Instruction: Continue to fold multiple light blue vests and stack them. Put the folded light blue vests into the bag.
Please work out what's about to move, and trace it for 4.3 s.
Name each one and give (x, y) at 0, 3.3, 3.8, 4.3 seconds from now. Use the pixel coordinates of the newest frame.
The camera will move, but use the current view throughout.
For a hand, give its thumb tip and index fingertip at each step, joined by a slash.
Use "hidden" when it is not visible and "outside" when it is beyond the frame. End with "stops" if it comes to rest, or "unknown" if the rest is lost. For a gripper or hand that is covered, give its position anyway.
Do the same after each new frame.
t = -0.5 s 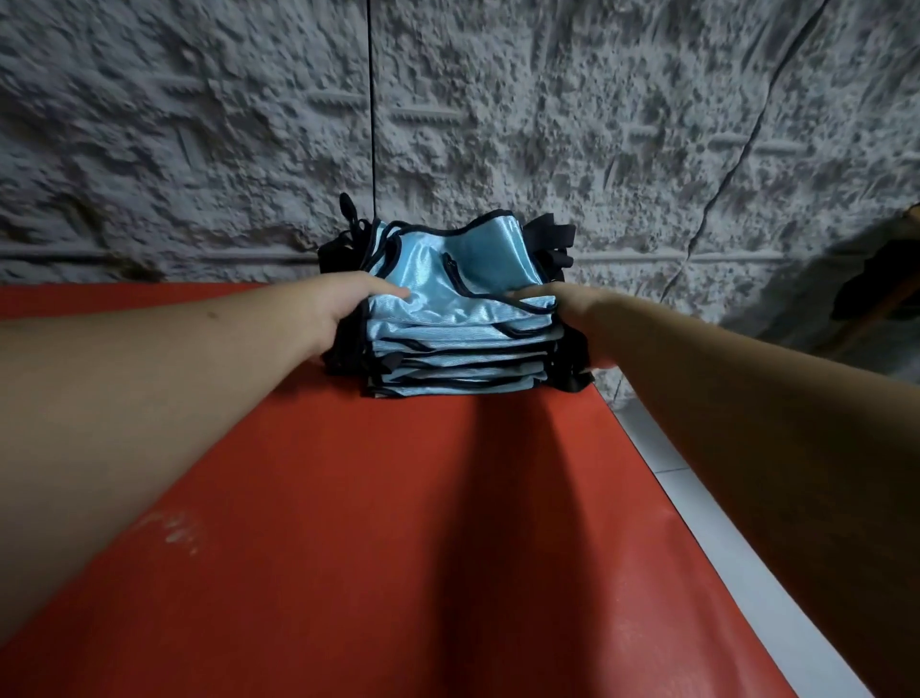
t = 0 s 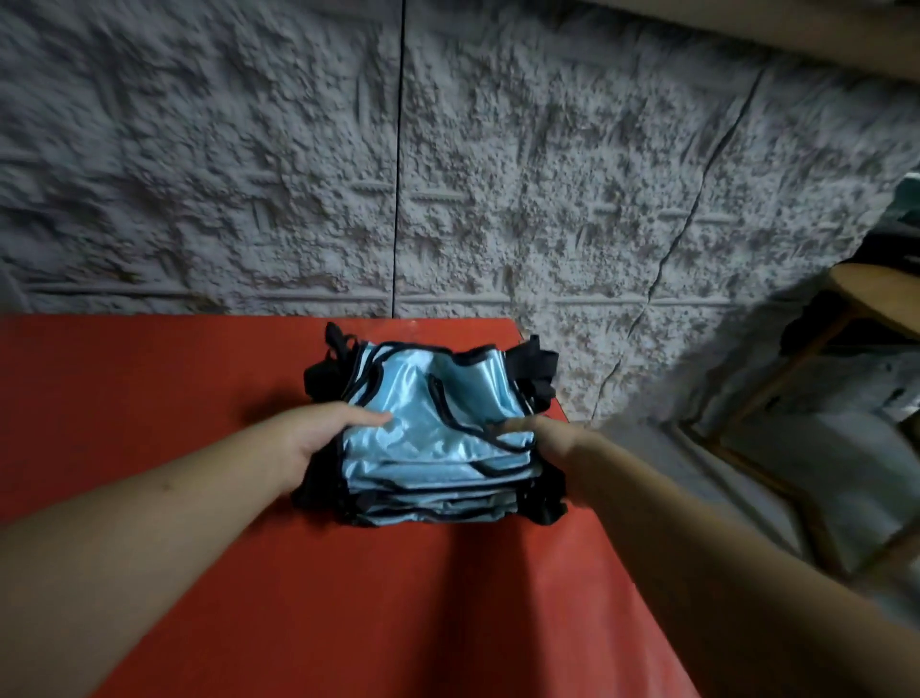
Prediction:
stack of folded light blue vests: (436, 429) hidden hidden outside

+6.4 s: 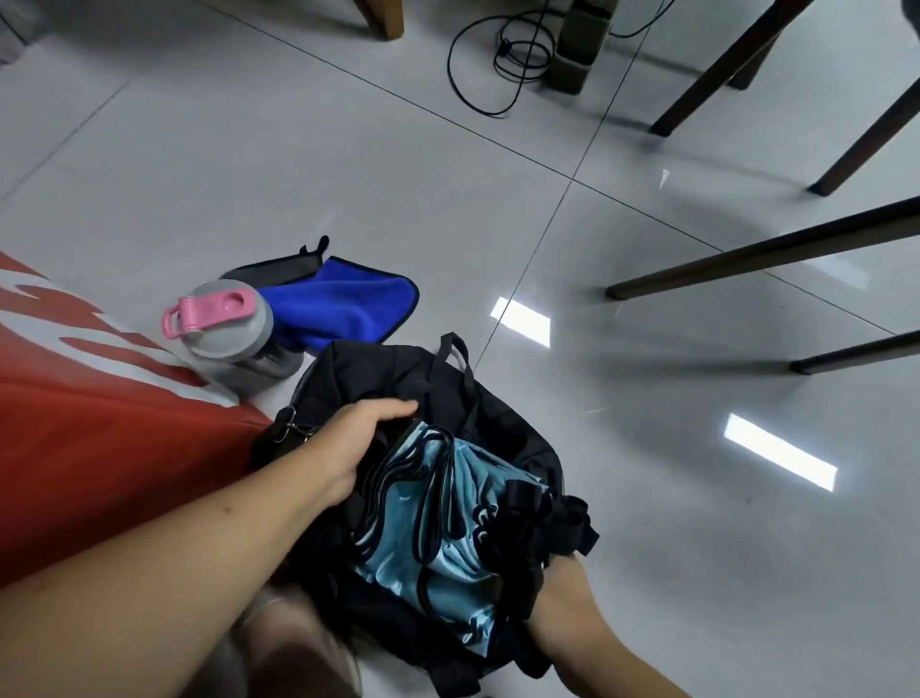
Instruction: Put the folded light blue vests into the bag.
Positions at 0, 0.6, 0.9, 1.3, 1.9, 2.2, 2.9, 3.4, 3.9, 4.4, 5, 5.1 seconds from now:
stack of folded light blue vests: (448, 530) (445, 537) (439, 532) (422, 525) (404, 515) (418, 517) (463, 466) (477, 489) (489, 480) (520, 460) (491, 430) (494, 452)
black duffel bag: (424, 489) (427, 499) (430, 492) (429, 495) (427, 492) (430, 489) (464, 494) (484, 483) (489, 477) (499, 468) (479, 465) (479, 465)
left hand: (423, 413)/(427, 427) (389, 421)/(413, 395) (394, 393)/(407, 392) (434, 402)/(443, 405) (499, 411)/(496, 402) (474, 396)/(472, 386) (414, 386)/(425, 370) (392, 351)/(405, 349) (401, 378)/(388, 387) (516, 431)/(498, 422) (481, 473)/(490, 435) (479, 466)/(472, 448)
right hand: (509, 571)/(503, 572) (506, 576)/(509, 596) (490, 559)/(491, 576) (477, 551)/(489, 548) (426, 500)/(432, 482) (446, 479)/(448, 471) (498, 431)/(491, 454) (531, 523)/(519, 532) (560, 478)/(562, 491) (551, 432)/(585, 469) (524, 493)/(487, 461) (526, 487)/(505, 446)

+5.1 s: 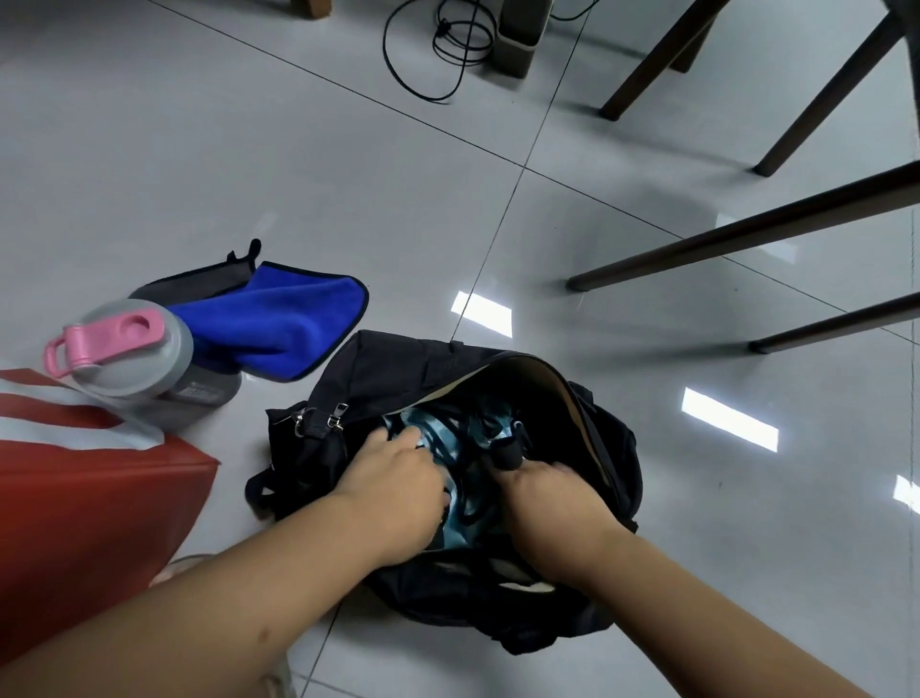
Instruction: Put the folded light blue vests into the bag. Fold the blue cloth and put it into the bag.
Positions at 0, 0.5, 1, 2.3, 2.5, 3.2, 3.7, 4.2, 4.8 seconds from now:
stack of folded light blue vests: (463, 472) (457, 462) (464, 484) (371, 508) (371, 508) (371, 508) hidden hidden hidden
blue and gray cloth: (266, 317) (266, 317) (266, 317) (266, 317) (254, 308) (263, 274) hidden hidden hidden
left hand: (448, 487)/(439, 467) (408, 488)/(421, 483) (436, 483)/(457, 414) (294, 365)/(306, 356) (248, 363)/(249, 350) (226, 275)/(197, 255) unknown
right hand: (500, 505)/(475, 462) (478, 499)/(462, 496) (503, 499)/(501, 460) (305, 286)/(296, 293) (291, 363)/(298, 351) (198, 204)/(106, 201) unknown

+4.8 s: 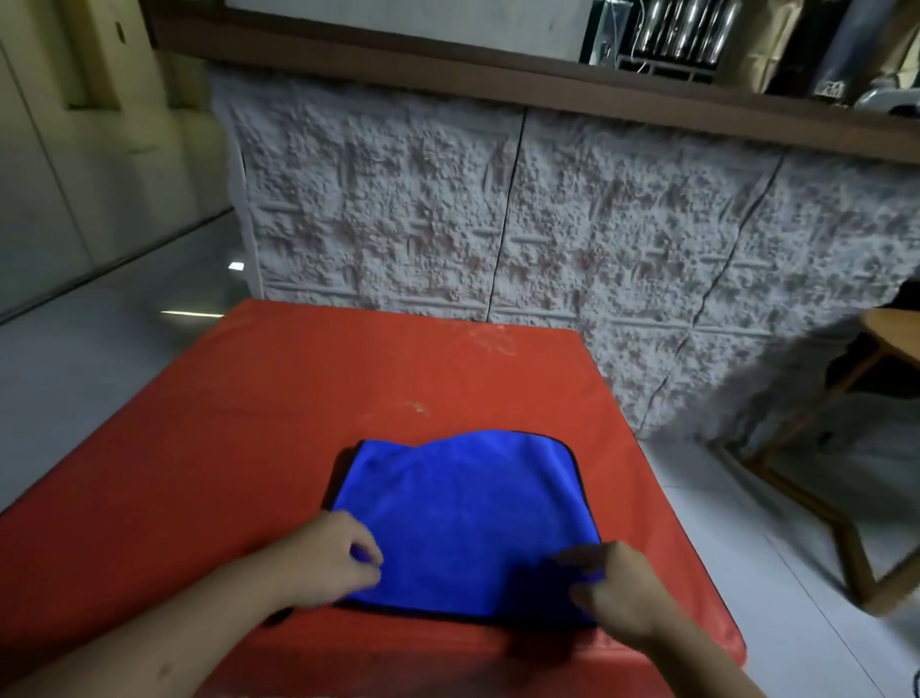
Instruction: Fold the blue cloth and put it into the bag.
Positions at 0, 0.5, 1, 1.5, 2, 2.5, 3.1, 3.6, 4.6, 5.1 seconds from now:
blue and gray cloth: (467, 525) (457, 540) (446, 537) (449, 545) (458, 358) (449, 514) (443, 517) (444, 489) (442, 483) (443, 478)
left hand: (375, 580)/(396, 578) (388, 435)/(370, 451) (343, 459)/(351, 433) (369, 450)/(372, 455) (359, 347)/(364, 328) (321, 574)/(320, 553) (321, 541)/(307, 551) (342, 431)/(354, 436) (341, 447)/(355, 429) (402, 461)/(400, 431)
right hand: (580, 601)/(554, 563) (546, 460)/(574, 450) (549, 480)/(554, 475) (547, 504)/(527, 475) (563, 381)/(569, 372) (575, 606)/(557, 576) (572, 545)/(566, 543) (548, 452)/(556, 467) (544, 475)/(549, 455) (485, 472)/(504, 446)

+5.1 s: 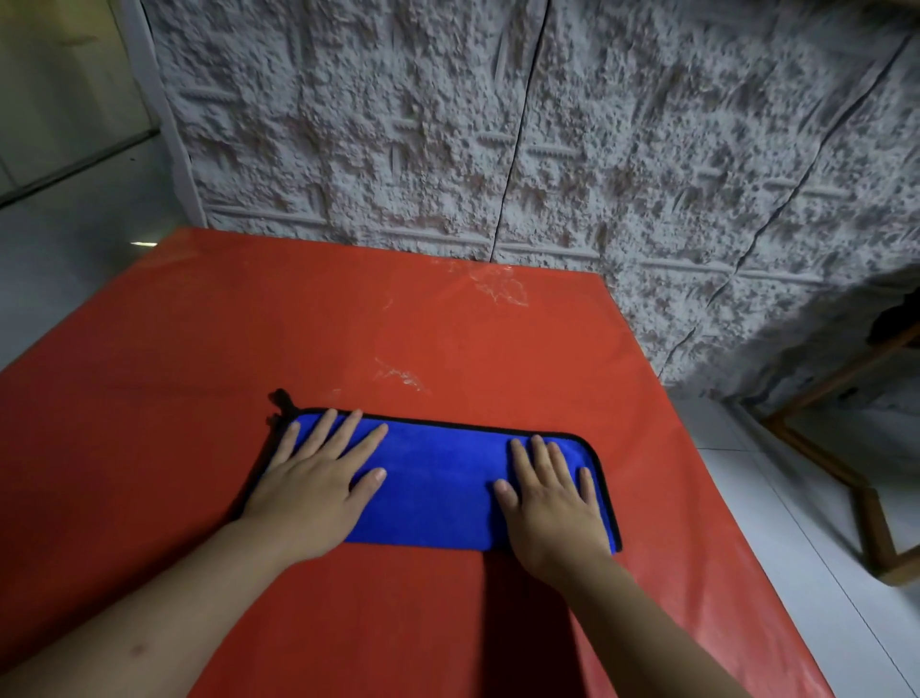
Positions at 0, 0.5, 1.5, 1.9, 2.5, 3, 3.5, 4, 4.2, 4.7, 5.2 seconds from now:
blue and gray cloth: (438, 484) (432, 484) (410, 464) (375, 479) (388, 483) (389, 484) (391, 502) (454, 580) (475, 592) (714, 551) outside
left hand: (381, 466)/(381, 417) (395, 464)/(388, 414) (396, 413)/(405, 418) (313, 465)/(332, 438) (317, 463)/(312, 431) (373, 477)/(367, 427) (344, 495)/(306, 491) (449, 520)/(429, 431) (482, 542)/(476, 515) (697, 501)/(716, 489) outside
right hand: (497, 479)/(519, 435) (578, 497)/(604, 500) (396, 478)/(374, 441) (436, 487)/(448, 453) (473, 506)/(472, 471) (403, 500)/(420, 445) (456, 505)/(475, 523) (519, 518)/(504, 515) (526, 518)/(520, 504) (795, 628)/(736, 576) outside

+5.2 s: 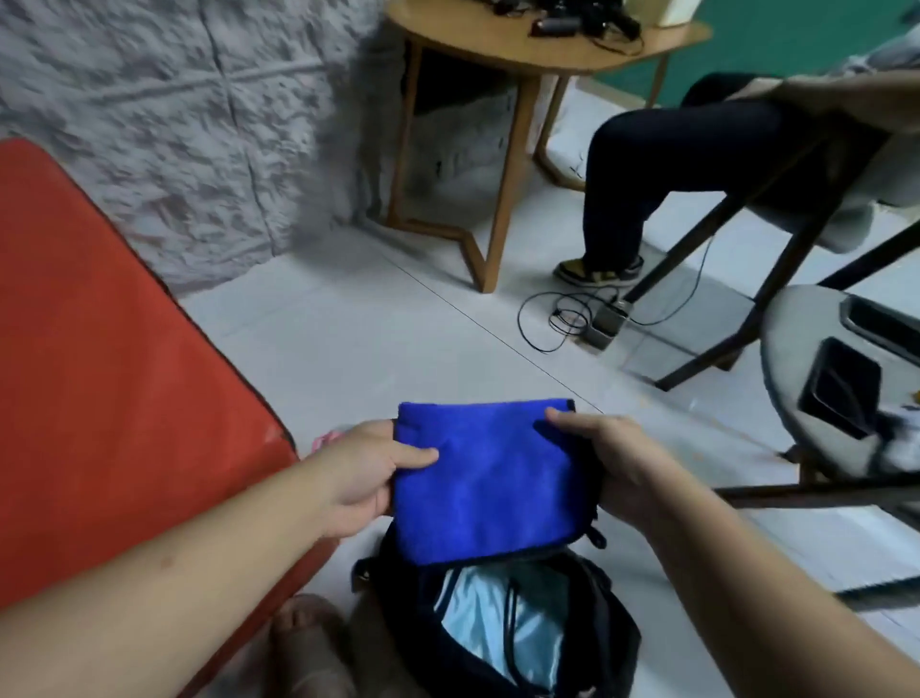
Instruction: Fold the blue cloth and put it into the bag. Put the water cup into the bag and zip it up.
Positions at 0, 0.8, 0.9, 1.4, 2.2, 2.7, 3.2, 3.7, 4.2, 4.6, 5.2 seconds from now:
black duffel bag: (503, 626) (503, 626) (503, 626) (503, 626) (490, 590) (468, 588) (448, 586) (474, 608) (475, 594) (492, 600) (497, 599)
blue and gray cloth: (493, 481) (506, 610) (513, 598) (507, 600) (473, 592) stops
shaker cup with pink cap: (328, 442) (328, 442) (328, 442) (328, 442) (328, 442) (322, 453) (376, 445) (471, 504) (475, 528) (450, 546) (408, 525)
left hand: (435, 464)/(449, 443) (477, 577)/(486, 553) (481, 568)/(489, 552) (474, 562)/(479, 562) (484, 551)/(487, 549) unknown
right hand: (537, 425)/(531, 431) (559, 630)/(568, 613) (575, 615)/(585, 604) (554, 621)/(569, 645) (509, 563)/(505, 562) (317, 478)/(324, 401) (363, 455)/(376, 405) (456, 513)/(478, 461) (463, 534)/(486, 481) (436, 566)/(464, 508) (375, 531)/(419, 468)

